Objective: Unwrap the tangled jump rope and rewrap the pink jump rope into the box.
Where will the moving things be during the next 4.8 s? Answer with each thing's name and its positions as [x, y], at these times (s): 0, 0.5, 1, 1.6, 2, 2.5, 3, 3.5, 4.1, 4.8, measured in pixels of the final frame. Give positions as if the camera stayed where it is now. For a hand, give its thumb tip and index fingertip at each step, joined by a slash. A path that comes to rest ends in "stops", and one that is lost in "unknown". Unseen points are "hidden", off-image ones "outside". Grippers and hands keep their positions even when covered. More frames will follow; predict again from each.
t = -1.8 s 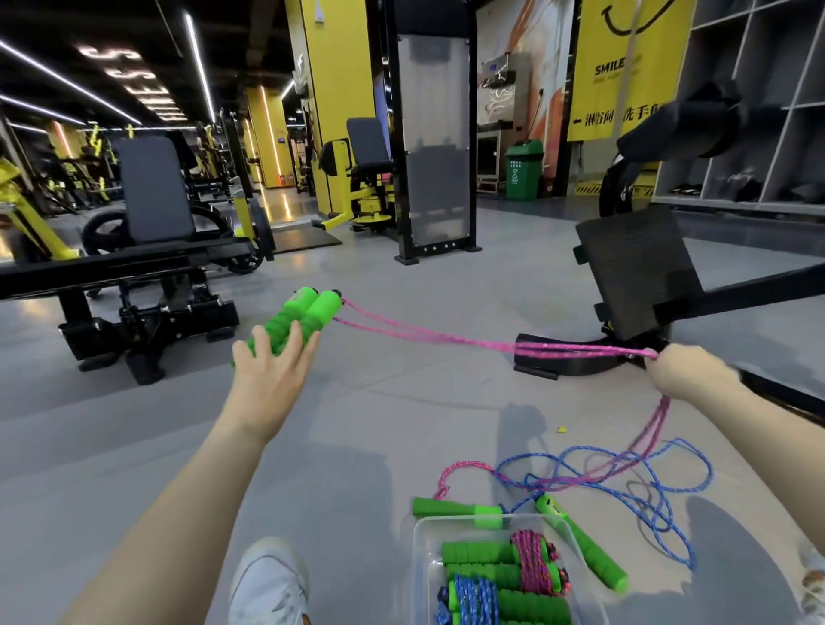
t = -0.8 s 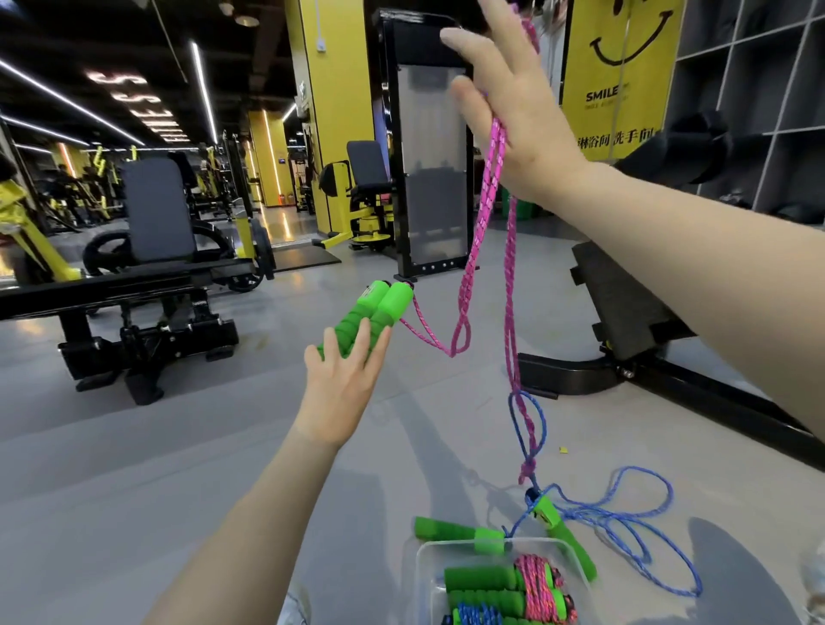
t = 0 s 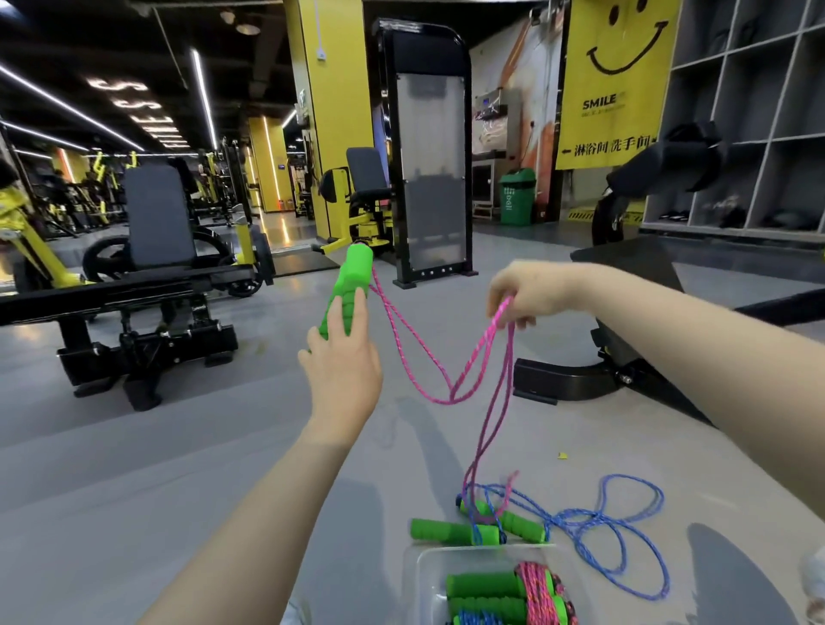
pink jump rope with green handles: [374, 286] [462, 347] [459, 350] [381, 315] [326, 328] [349, 348] [465, 286] [484, 313] [441, 330] [409, 342]
blue jump rope with green handles: [561, 521] [561, 521] [561, 521] [562, 510] [602, 526] [568, 512] [560, 509] [555, 521] [510, 505] [522, 482]
left hand: [360, 361]/[357, 310] [447, 344]/[460, 333] [432, 366]/[455, 342] [344, 345]/[356, 332] [296, 347]/[304, 333] [328, 369]/[336, 352] [460, 317]/[447, 316] [479, 330]/[472, 333] [428, 329]/[436, 353] [396, 335]/[408, 352]
right hand: [502, 323]/[498, 323] [465, 348]/[488, 364] [470, 353]/[476, 363] [536, 193]/[536, 212] [608, 301]/[612, 318] [550, 252]/[532, 296] [530, 230]/[519, 272] [473, 286]/[475, 310] [487, 371]/[482, 393] [581, 389]/[573, 395]

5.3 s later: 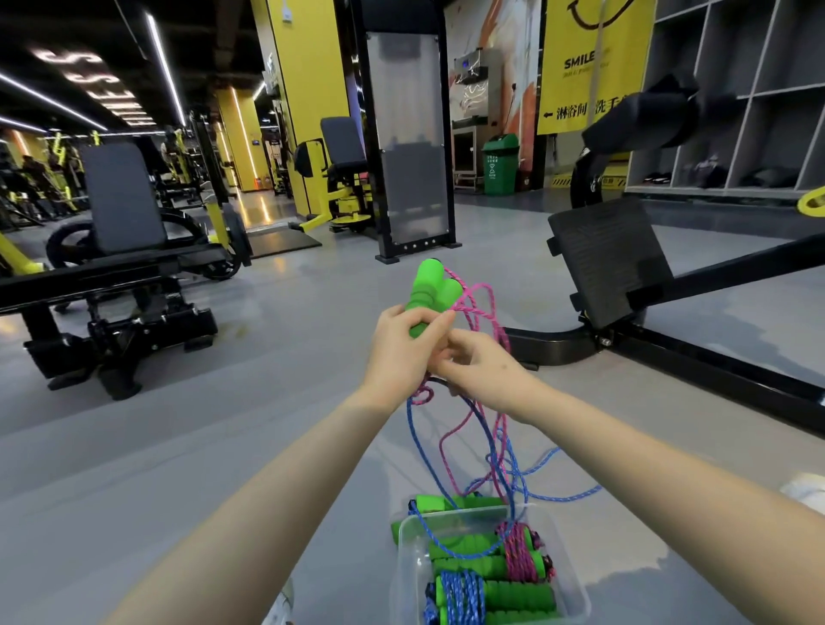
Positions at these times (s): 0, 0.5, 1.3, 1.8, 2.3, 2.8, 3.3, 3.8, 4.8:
pink jump rope with green handles: [458, 309] [416, 318] [467, 345] [456, 329] [470, 363] [494, 349] [433, 352] [499, 452] [476, 399]
blue jump rope with green handles: [496, 470] [505, 466] [504, 468] [517, 493] stops
left hand: [448, 310]/[450, 333] [385, 338]/[404, 310] [455, 365]/[452, 361] [414, 364]/[439, 342] [462, 373]/[476, 337] [463, 378]/[474, 339] [356, 388]/[382, 337] [441, 577]/[437, 476] [527, 404]/[500, 363]
right hand: [432, 362]/[429, 362] [518, 340]/[510, 335] [486, 324]/[484, 328] [489, 349]/[487, 353] [500, 386]/[495, 359] [470, 367]/[485, 341] [602, 382]/[608, 411] [524, 403]/[541, 410] [490, 390]/[488, 366]

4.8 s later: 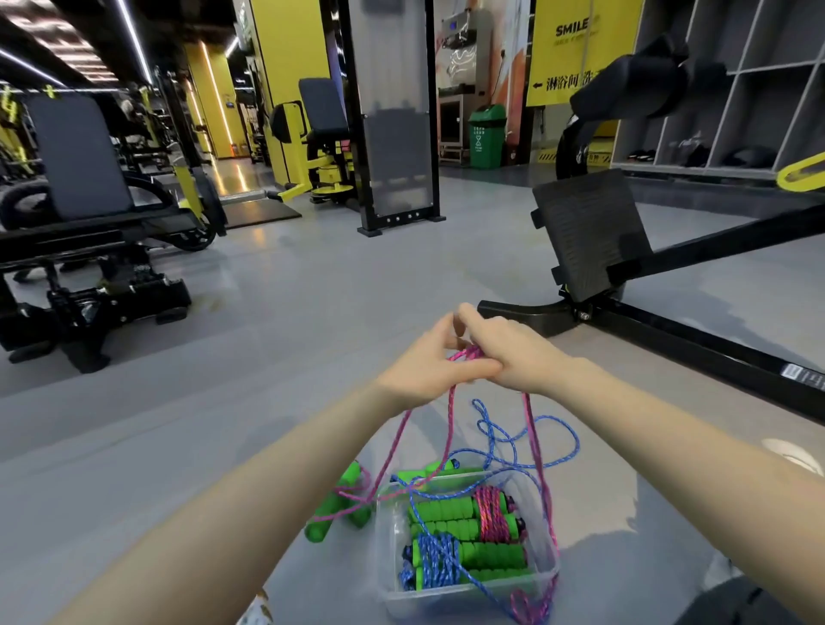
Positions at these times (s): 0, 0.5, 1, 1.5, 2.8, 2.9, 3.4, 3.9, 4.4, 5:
pink jump rope with green handles: [454, 367] [397, 370] [467, 352] [374, 352] [389, 424] [394, 424] [382, 425] [405, 441] [450, 444] [414, 438]
left hand: [504, 371]/[480, 331] [350, 371]/[342, 371] [426, 385]/[444, 323] [332, 361]/[339, 352] [416, 310]/[420, 322] [428, 313]/[432, 325] [347, 319]/[348, 336] [426, 350]/[423, 356] [435, 323]/[448, 348] [421, 307]/[428, 329]
right hand: [469, 359]/[467, 335] [524, 345]/[536, 359] [469, 363]/[462, 349] [484, 356]/[492, 368] [444, 323]/[451, 368] [439, 332]/[444, 363] [496, 332]/[499, 346] [476, 333]/[481, 349] [462, 347]/[470, 363] [462, 327]/[461, 367]

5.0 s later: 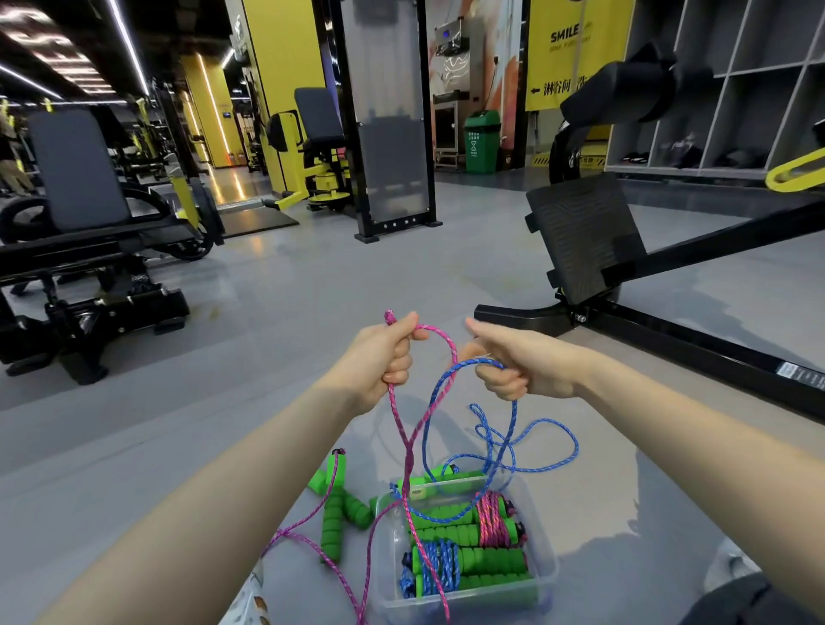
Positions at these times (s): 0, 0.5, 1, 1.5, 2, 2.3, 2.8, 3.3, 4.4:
pink jump rope with green handles: [410, 445] [406, 410] [381, 444] [409, 434] [392, 400] [384, 412] [421, 405] [402, 406] [440, 383]
blue jump rope with green handles: [490, 451] [489, 452] [489, 452] [489, 452] [489, 452] [489, 452] [489, 452] [489, 452] [463, 448]
left hand: [415, 314]/[423, 336] [367, 309]/[362, 329] [295, 315]/[289, 320] [425, 326]/[417, 322] [320, 367]/[310, 362] [281, 358]/[281, 350] [428, 301]/[421, 319] [400, 267]/[431, 285] [442, 344]/[446, 338]
right hand: [456, 332]/[455, 372] [501, 349]/[504, 370] [530, 325]/[529, 331] [443, 332]/[441, 322] [545, 349]/[542, 361] [514, 308]/[514, 339] [459, 230]/[437, 257] [409, 365]/[408, 369] [517, 197]/[510, 209]

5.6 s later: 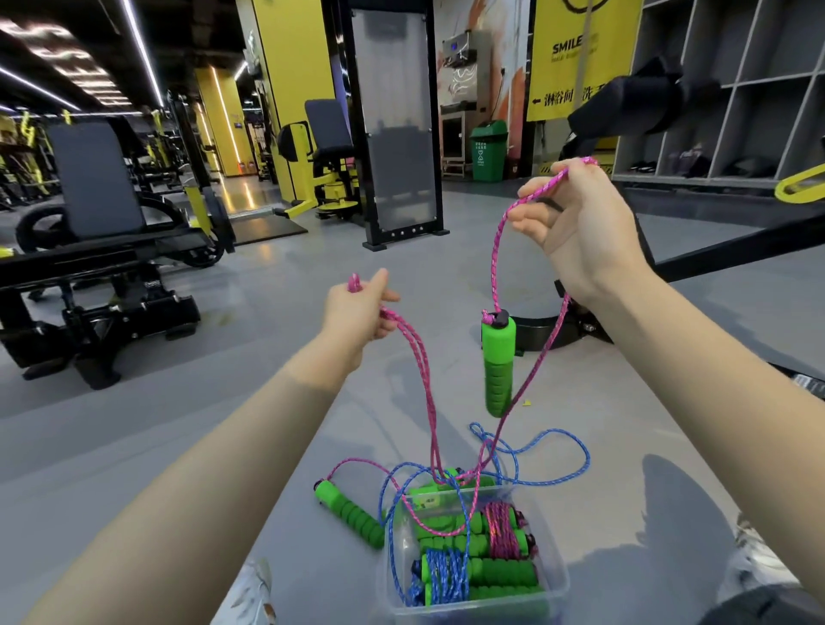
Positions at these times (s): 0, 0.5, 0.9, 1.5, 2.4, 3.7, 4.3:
pink jump rope with green handles: [490, 367] [462, 375] [376, 450] [311, 481] [384, 376] [458, 393] [375, 353]
left hand: [385, 272]/[397, 296] [476, 368]/[472, 363] [360, 419]/[359, 432] [292, 470]/[293, 490] [373, 390]/[364, 325] [426, 416]/[464, 388] [281, 385]/[334, 361]
right hand: [568, 163]/[549, 170] [522, 192]/[500, 198] [422, 372]/[417, 380] [346, 516]/[348, 508] [414, 407]/[411, 315] [490, 412]/[479, 377] [463, 353]/[466, 361]

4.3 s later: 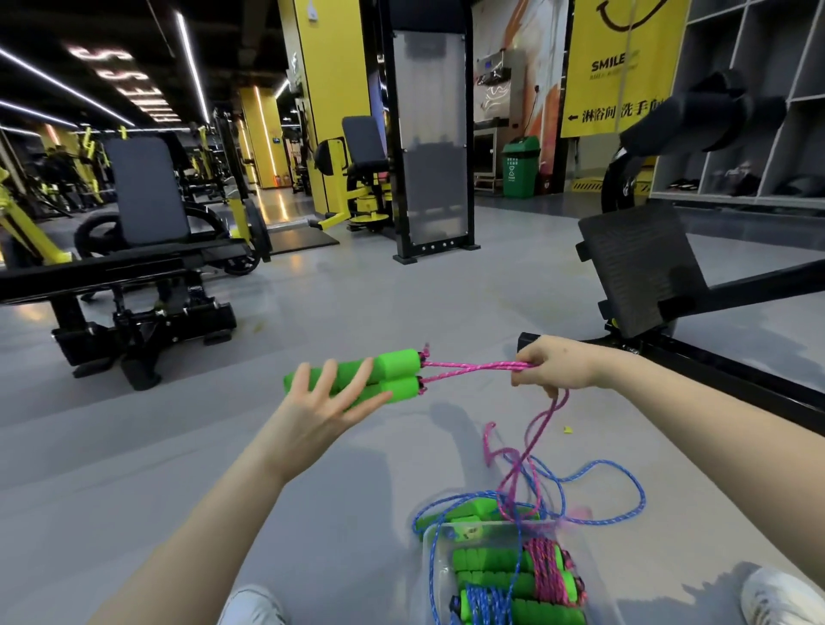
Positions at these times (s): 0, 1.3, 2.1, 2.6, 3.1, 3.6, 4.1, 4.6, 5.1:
pink jump rope with green handles: [423, 374] [343, 331] [347, 302] [453, 355] [448, 345] [334, 378] [443, 389] [473, 399] [444, 405]
blue jump rope with green handles: [522, 505] [530, 482] [543, 477] [555, 495] [555, 495] [555, 495] [564, 484] stops
left hand: [328, 402]/[380, 380] [270, 392]/[304, 337] [297, 328]/[272, 283] [435, 277]/[431, 245] [432, 353]/[444, 273] [312, 387]/[308, 353] [463, 407]/[395, 323] [469, 425]/[480, 377] [441, 422]/[436, 405]
right hand: [515, 378]/[517, 387] [527, 247]/[524, 284] [546, 108]/[552, 157] [494, 352]/[501, 360] [473, 362]/[462, 350] [584, 411]/[592, 430] [513, 420]/[519, 429] [510, 430]/[501, 433] [514, 422]/[508, 434]

